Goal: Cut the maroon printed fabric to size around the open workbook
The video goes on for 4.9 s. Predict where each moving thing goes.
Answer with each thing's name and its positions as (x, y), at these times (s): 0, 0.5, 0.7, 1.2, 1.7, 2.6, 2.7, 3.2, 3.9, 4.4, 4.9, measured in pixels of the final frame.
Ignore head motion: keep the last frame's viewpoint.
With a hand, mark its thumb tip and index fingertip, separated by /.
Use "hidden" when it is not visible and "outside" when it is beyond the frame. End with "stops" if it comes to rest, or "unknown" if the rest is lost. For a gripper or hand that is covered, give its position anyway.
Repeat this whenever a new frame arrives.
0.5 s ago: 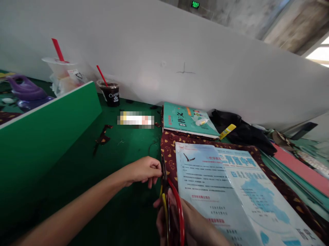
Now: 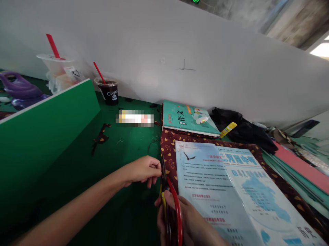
scissors with red and yellow handles: (167, 189) (167, 189) (166, 190) (169, 186) (168, 182) (167, 181) (167, 180) (167, 178) (167, 176) stops
right hand: (166, 186)/(155, 204) (166, 188)/(157, 203) (167, 187)/(156, 201) (169, 182)/(156, 196) (168, 175)/(155, 192) (166, 178)/(156, 192) (168, 177)/(156, 192) (167, 169)/(157, 189) (164, 172)/(158, 187) (166, 164)/(157, 188) (165, 164)/(159, 182)

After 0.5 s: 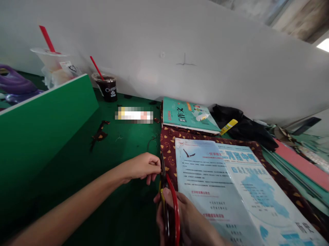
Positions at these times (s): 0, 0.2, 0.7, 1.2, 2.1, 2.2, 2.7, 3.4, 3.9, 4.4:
scissors with red and yellow handles: (166, 186) (165, 186) (167, 183) (166, 179) (166, 178) (166, 177) (166, 175) (165, 173) stops
right hand: (165, 185)/(156, 199) (165, 184)/(155, 198) (168, 179)/(154, 193) (167, 172)/(154, 188) (164, 175)/(155, 188) (166, 173)/(155, 189) (165, 166)/(156, 185) (162, 169)/(157, 184) (164, 161)/(155, 185) (163, 161)/(157, 179)

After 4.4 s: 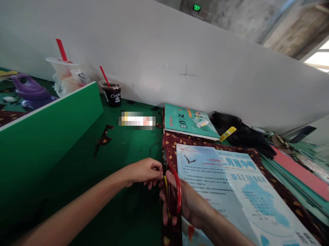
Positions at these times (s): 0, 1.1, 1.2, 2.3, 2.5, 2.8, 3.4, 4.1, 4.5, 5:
scissors with red and yellow handles: (169, 177) (170, 173) (170, 173) (171, 171) (171, 170) (169, 169) (169, 169) (170, 166) stops
right hand: (167, 167)/(160, 184) (165, 164)/(155, 180) (165, 163)/(155, 179) (170, 161)/(159, 186) (168, 160)/(159, 183) (167, 160)/(156, 178) (167, 160)/(156, 177) (170, 157)/(157, 175) (170, 157)/(158, 175) (174, 154)/(158, 178)

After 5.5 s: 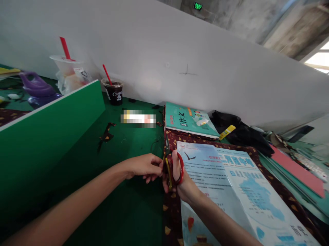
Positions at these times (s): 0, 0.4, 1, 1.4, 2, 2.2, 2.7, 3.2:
scissors with red and yellow handles: (171, 159) (170, 159) (171, 158) (171, 157) (172, 156) (172, 155) (173, 150) (179, 142)
left hand: (160, 175)/(158, 174) (159, 176)/(159, 176) (159, 176)/(158, 176) (158, 177)/(158, 177) (159, 178)/(158, 178) (160, 179)/(157, 179) (161, 180)/(157, 178) (160, 184)/(157, 181)
right hand: (178, 149)/(157, 172) (175, 150)/(158, 170) (174, 150)/(160, 175) (174, 148)/(162, 174) (173, 147)/(165, 163) (173, 146)/(164, 162) (175, 142)/(165, 158) (184, 133)/(170, 149)

